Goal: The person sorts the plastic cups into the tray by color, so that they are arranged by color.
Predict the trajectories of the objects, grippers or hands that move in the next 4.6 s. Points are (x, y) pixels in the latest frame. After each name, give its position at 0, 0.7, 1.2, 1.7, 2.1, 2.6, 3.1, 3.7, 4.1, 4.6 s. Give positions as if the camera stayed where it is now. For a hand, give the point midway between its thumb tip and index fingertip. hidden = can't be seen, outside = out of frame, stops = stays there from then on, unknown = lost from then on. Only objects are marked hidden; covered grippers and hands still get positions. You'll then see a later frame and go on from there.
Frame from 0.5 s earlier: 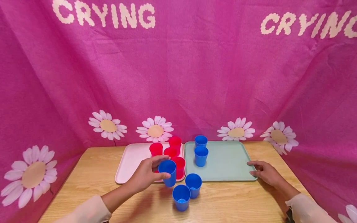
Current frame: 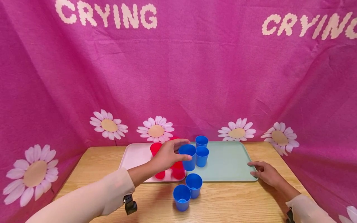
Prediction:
blue plastic cup: (188, 157) (219, 148) (224, 145) (222, 145) (223, 145) (223, 148) stops
left hand: (193, 147) (222, 136) (225, 134) (222, 136) (224, 138) (225, 141) (223, 136) (219, 134) (205, 152) (191, 176)

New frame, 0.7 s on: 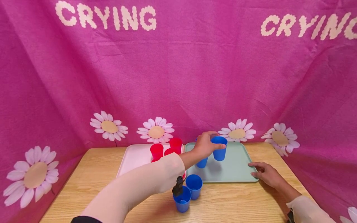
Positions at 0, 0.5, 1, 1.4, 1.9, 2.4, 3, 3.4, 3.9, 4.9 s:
left hand: (222, 137) (225, 135) (222, 136) (224, 138) (225, 142) (223, 136) (219, 135) (205, 153) (191, 177) (188, 190)

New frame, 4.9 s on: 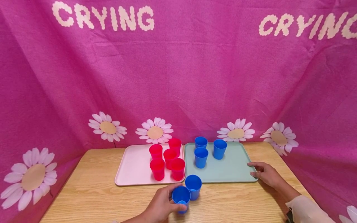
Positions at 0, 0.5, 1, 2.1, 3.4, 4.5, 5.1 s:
blue plastic cup: (181, 199) (183, 194) (193, 182) (225, 168) (229, 164) stops
left hand: (187, 190) (189, 185) (198, 173) (227, 159) (230, 155) (227, 154) (216, 160)

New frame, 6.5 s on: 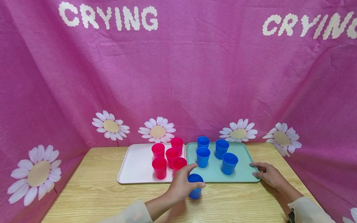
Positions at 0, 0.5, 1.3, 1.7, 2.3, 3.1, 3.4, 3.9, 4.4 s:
blue plastic cup: (195, 186) (195, 186) (195, 186) (195, 186) (199, 184) (208, 174) (212, 171) (216, 168) (216, 168)
left hand: (203, 170) (201, 174) (200, 177) (200, 178) (204, 174) (213, 165) (216, 162) (219, 159) (219, 159)

